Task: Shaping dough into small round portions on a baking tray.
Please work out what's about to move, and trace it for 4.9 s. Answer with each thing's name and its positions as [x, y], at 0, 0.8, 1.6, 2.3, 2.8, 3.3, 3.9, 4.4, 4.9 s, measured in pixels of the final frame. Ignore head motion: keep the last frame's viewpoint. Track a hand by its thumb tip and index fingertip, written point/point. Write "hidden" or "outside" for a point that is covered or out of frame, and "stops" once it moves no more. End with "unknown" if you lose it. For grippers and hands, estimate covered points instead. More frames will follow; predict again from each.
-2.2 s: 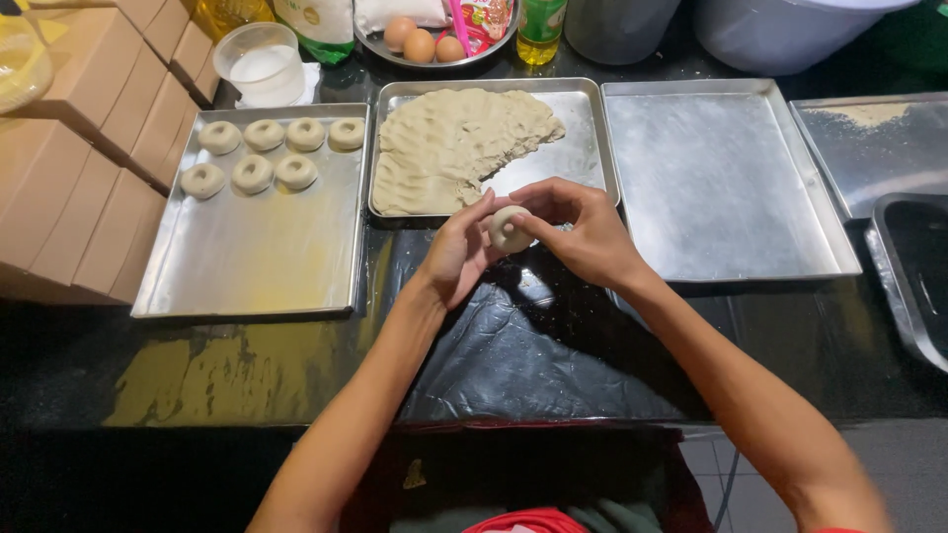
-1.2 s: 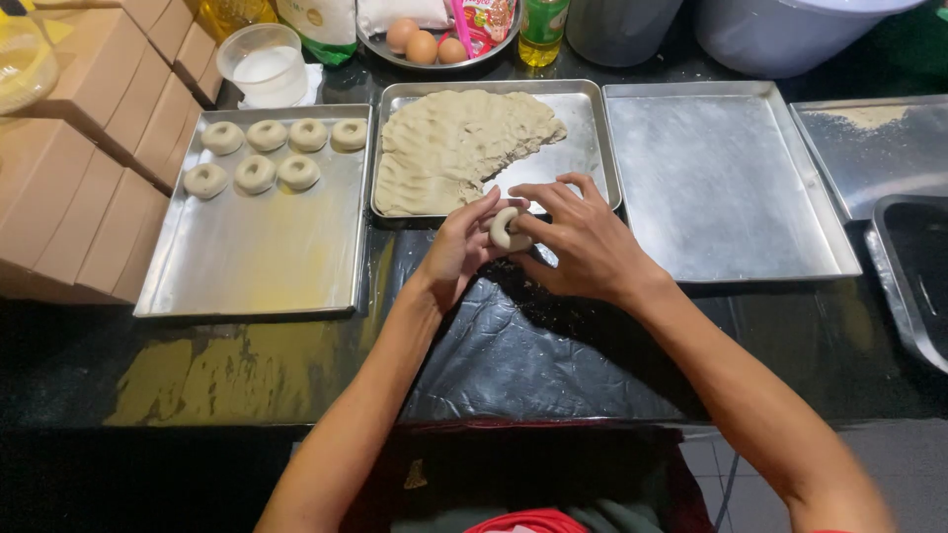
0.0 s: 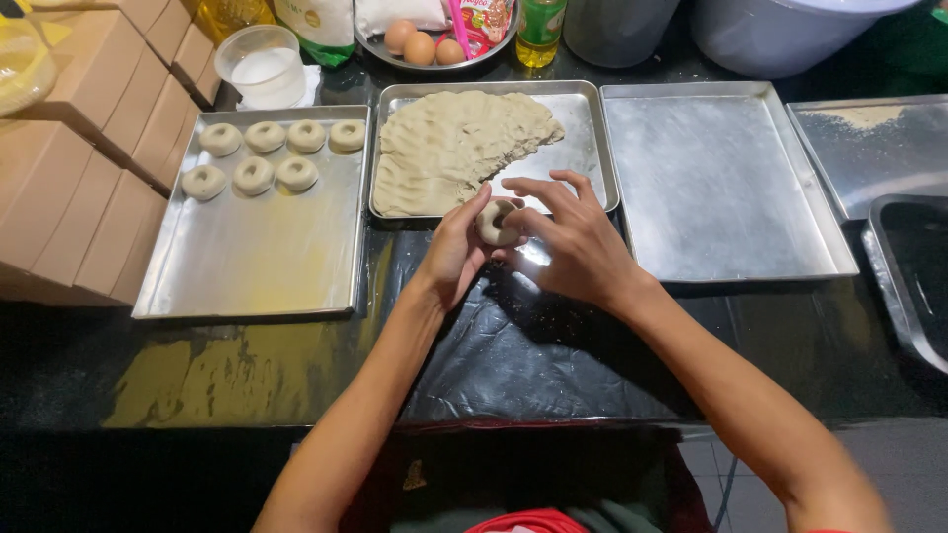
ring-shaped dough portion: [499, 222] [490, 215] [471, 193] [354, 140] [331, 161] stops
left hand: [482, 185]/[516, 203] [456, 172]/[506, 176] [415, 157]/[476, 162] [416, 189]/[425, 202] [432, 190]/[437, 208] stops
right hand: [504, 256]/[514, 227] [499, 217]/[498, 196] [470, 184]/[460, 165] [331, 115]/[330, 113] [306, 136]/[310, 127] [312, 145]/[319, 134] [328, 147]/[319, 136] [324, 170]/[327, 157] [338, 185]/[311, 163]

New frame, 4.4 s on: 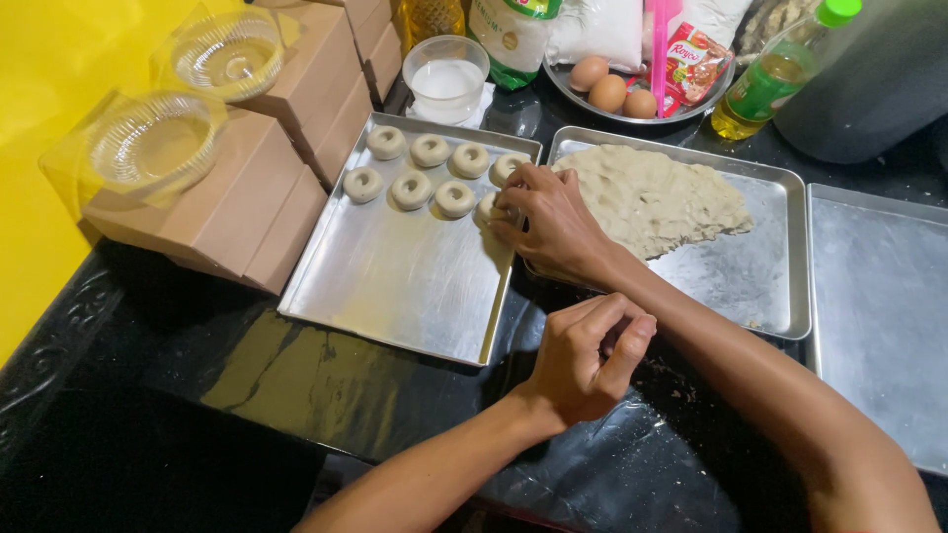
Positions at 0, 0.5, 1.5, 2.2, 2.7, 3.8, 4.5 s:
left hand: [647, 322]/[636, 334] [649, 319]/[633, 335] [625, 296]/[620, 307] [645, 297]/[632, 310] [648, 239]/[630, 260] [653, 301]/[645, 265] [634, 267]/[620, 259]
right hand: [496, 231]/[502, 217] [508, 252]/[488, 224] [591, 253]/[579, 233] [680, 323]/[685, 299] [643, 294]/[667, 286] [653, 258]/[660, 253] [664, 293]/[675, 255]

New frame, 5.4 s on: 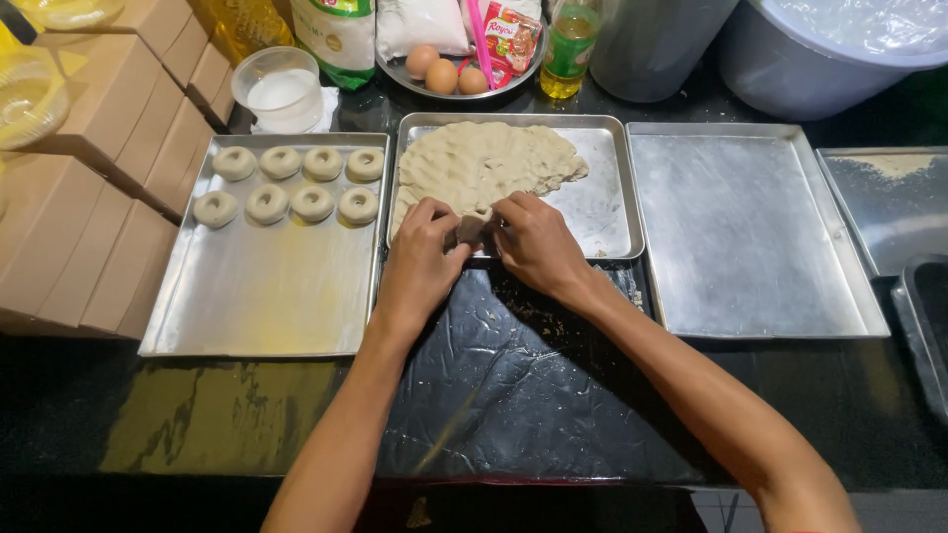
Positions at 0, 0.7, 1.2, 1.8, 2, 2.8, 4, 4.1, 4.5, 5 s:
small lump of dough: [472, 228] [474, 222] [467, 225] [471, 230] [478, 228] [531, 182] [491, 216] [499, 211] [492, 213] [463, 221]
left hand: [464, 247]/[457, 225] [465, 233]/[458, 213] [460, 206]/[443, 191] [447, 203]/[445, 200] [446, 204]/[444, 204] [445, 201]/[446, 204] [448, 199]/[455, 200] [450, 200]/[457, 202] [457, 204]/[462, 202] [423, 191]/[459, 206]
right hand: [496, 230]/[496, 218] [477, 252]/[499, 229] [459, 250]/[481, 212] [463, 249]/[481, 225] [466, 243]/[479, 217] [505, 196]/[504, 183] [504, 189]/[471, 205] [529, 157]/[475, 195] [491, 214]/[476, 200] [458, 225]/[450, 191]

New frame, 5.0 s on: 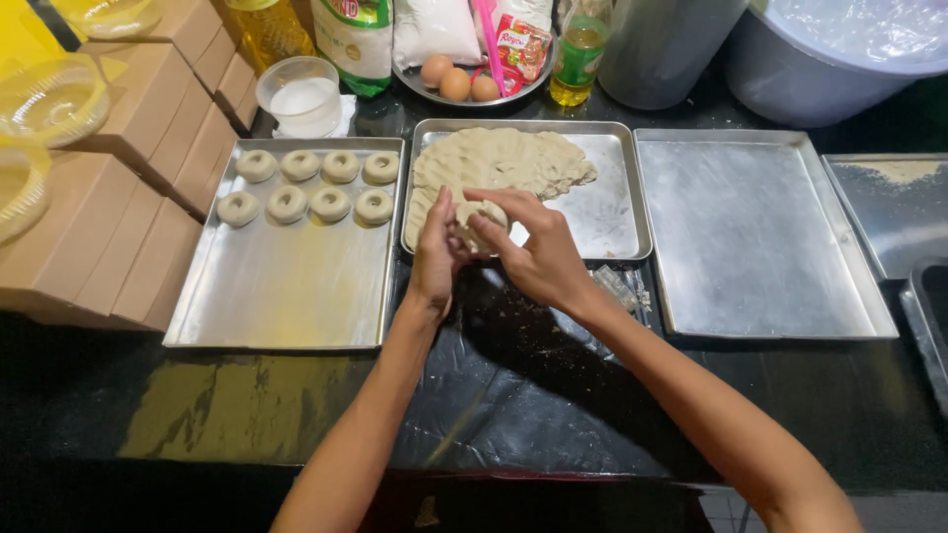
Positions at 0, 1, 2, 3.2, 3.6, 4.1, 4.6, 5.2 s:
small lump of dough: [480, 221] [492, 247] [575, 251] [526, 239] [527, 236] [498, 234] [521, 256] [462, 230]
left hand: [441, 192]/[476, 207] [476, 210]/[484, 261] [495, 215]/[589, 258] [542, 240]/[552, 233] [539, 235]/[548, 229] [503, 223]/[515, 217] [527, 237]/[537, 245] [474, 212]/[473, 210]
right hand: [475, 224]/[468, 191] [506, 218]/[495, 195] [546, 225]/[550, 219] [557, 242]/[550, 224] [559, 230]/[554, 212] [560, 223]/[553, 201] [545, 247]/[541, 236] [516, 215]/[505, 204]

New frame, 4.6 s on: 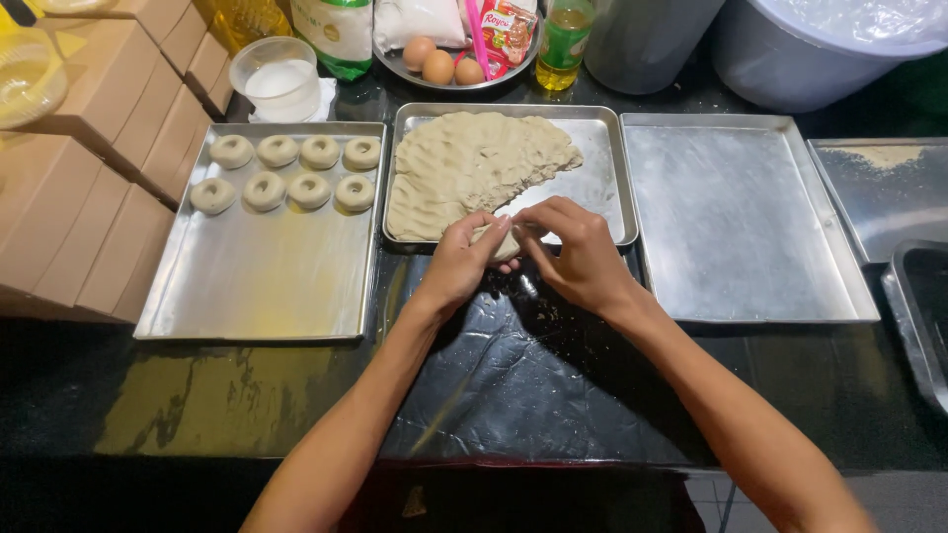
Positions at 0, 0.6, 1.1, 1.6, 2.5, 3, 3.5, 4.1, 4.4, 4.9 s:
small lump of dough: [499, 241] [438, 215] [430, 205] [434, 208] [453, 214] [453, 215] [452, 215] [431, 217] [442, 224] [451, 227]
left hand: [505, 222]/[515, 231] [451, 197]/[450, 195] [449, 189]/[454, 189] [463, 200]/[458, 187] [478, 202]/[481, 187] [477, 204]/[480, 187] [476, 204]/[479, 190] [417, 177]/[445, 188] [434, 182]/[460, 202] [443, 187]/[467, 208]
right hand: [522, 231]/[518, 220] [494, 199]/[482, 189] [485, 208]/[468, 198] [486, 208]/[471, 201] [577, 242]/[530, 234] [558, 242]/[528, 218] [536, 240]/[515, 224] [491, 193]/[490, 188] [517, 225]/[505, 216] [505, 224]/[511, 220]

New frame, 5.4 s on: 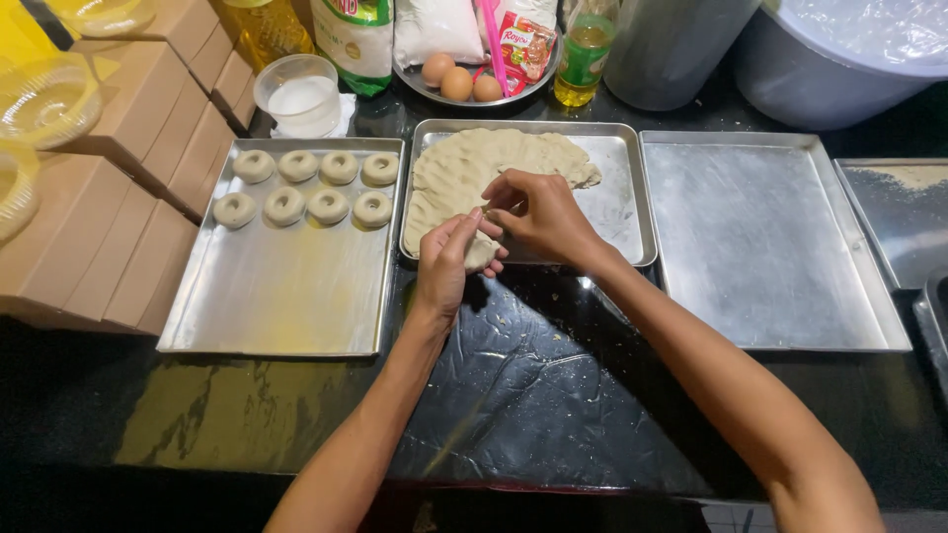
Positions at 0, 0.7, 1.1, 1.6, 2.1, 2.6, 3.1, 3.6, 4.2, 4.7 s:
small lump of dough: [478, 250] [502, 245] [536, 260] [568, 254] [592, 270] [573, 269] [576, 278] [582, 263] [585, 256] [587, 255]
left hand: [474, 209]/[495, 233] [513, 242]/[524, 231] [550, 255]/[560, 251] [575, 244]/[568, 213] [591, 273]/[590, 256] [556, 251]/[556, 251] [571, 266]/[572, 260] [583, 269]/[588, 261] [586, 280]/[585, 271] [591, 285]/[591, 271]
right hand: [495, 212]/[490, 198] [529, 199]/[525, 188] [571, 285]/[560, 226] [576, 290]/[582, 233] [596, 284]/[603, 253] [563, 293]/[588, 287] [587, 297]/[578, 289] [601, 267]/[591, 275] [611, 257]/[624, 278] [612, 256]/[603, 272]

